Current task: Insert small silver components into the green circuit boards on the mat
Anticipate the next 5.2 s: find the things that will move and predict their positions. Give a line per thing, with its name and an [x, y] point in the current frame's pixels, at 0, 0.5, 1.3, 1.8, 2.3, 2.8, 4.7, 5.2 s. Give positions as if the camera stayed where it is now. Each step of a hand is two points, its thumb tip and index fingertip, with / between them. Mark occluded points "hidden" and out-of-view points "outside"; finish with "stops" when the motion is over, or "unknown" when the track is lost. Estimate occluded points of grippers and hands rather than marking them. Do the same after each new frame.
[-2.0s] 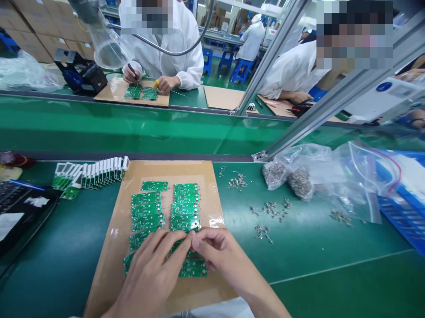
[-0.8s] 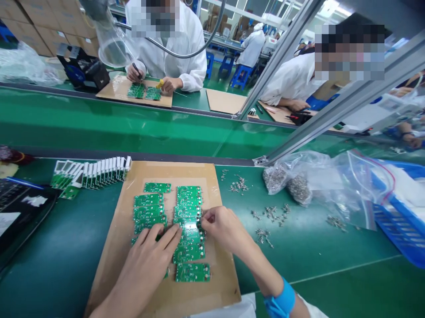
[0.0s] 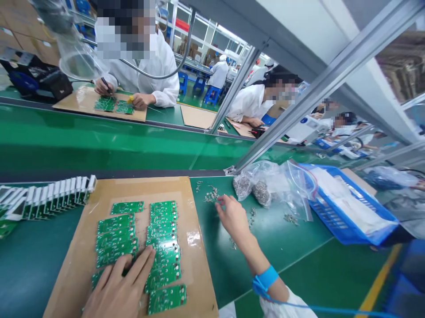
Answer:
small silver component: hidden [184, 255] [184, 259] [180, 268] [180, 268] hidden hidden hidden
left hand: [122, 275]/[152, 254] [161, 278]/[167, 261] [127, 293]/[160, 269] [130, 315]/[160, 282] outside/[158, 282] [129, 301]/[162, 275] unknown
right hand: [217, 205]/[215, 203] [186, 250]/[193, 261] [191, 259]/[185, 269] [187, 263]/[189, 278] [185, 264]/[186, 269] [190, 251]/[186, 257] [207, 180]/[203, 183] [175, 290]/[179, 295]

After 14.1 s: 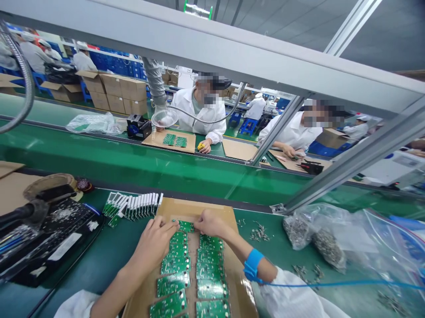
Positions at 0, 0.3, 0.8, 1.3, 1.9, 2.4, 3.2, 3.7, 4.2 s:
small silver component: hidden hidden hidden hidden [239, 221] [181, 252] [188, 237] [185, 236] hidden
left hand: [164, 232]/[180, 226] [164, 232]/[180, 227] [162, 234]/[180, 226] [164, 233]/[176, 223] [177, 231]/[183, 226] [179, 254]/[179, 262] [148, 256]/[172, 243] [151, 255]/[170, 243] [159, 259]/[168, 251]
right hand: [197, 226]/[201, 234] [199, 226]/[201, 234] [196, 226]/[197, 234] [262, 216]/[253, 213] [241, 223]/[236, 221] [187, 251]/[183, 252] [191, 236]/[190, 238] [188, 235]/[189, 238] [251, 221]/[243, 214]

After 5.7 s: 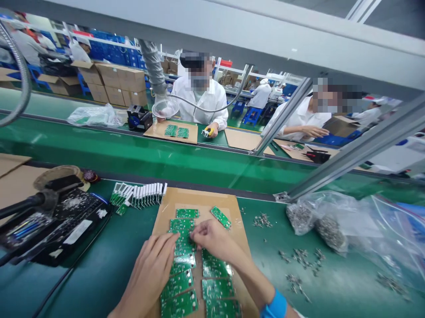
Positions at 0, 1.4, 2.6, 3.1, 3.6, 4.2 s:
small silver component: hidden hidden [187, 261] [195, 243] [194, 247] hidden
left hand: [170, 250]/[181, 239] [157, 257]/[174, 239] [182, 266]/[186, 266] [156, 270]/[177, 256] [154, 273]/[177, 255] [159, 270]/[177, 254]
right hand: [195, 237]/[193, 246] [208, 224]/[208, 229] [191, 264]/[189, 266] [203, 243]/[204, 253] [200, 240]/[198, 249] [247, 212]/[246, 210]

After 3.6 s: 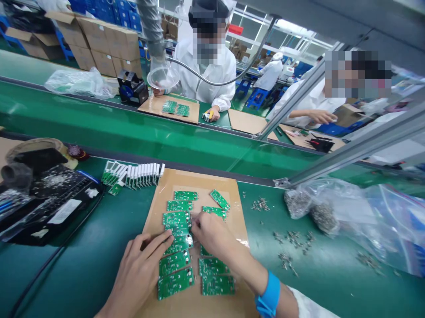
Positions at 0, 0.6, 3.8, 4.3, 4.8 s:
right hand: [196, 222]/[194, 230] [246, 196]/[244, 195] [234, 203]/[228, 207] unknown

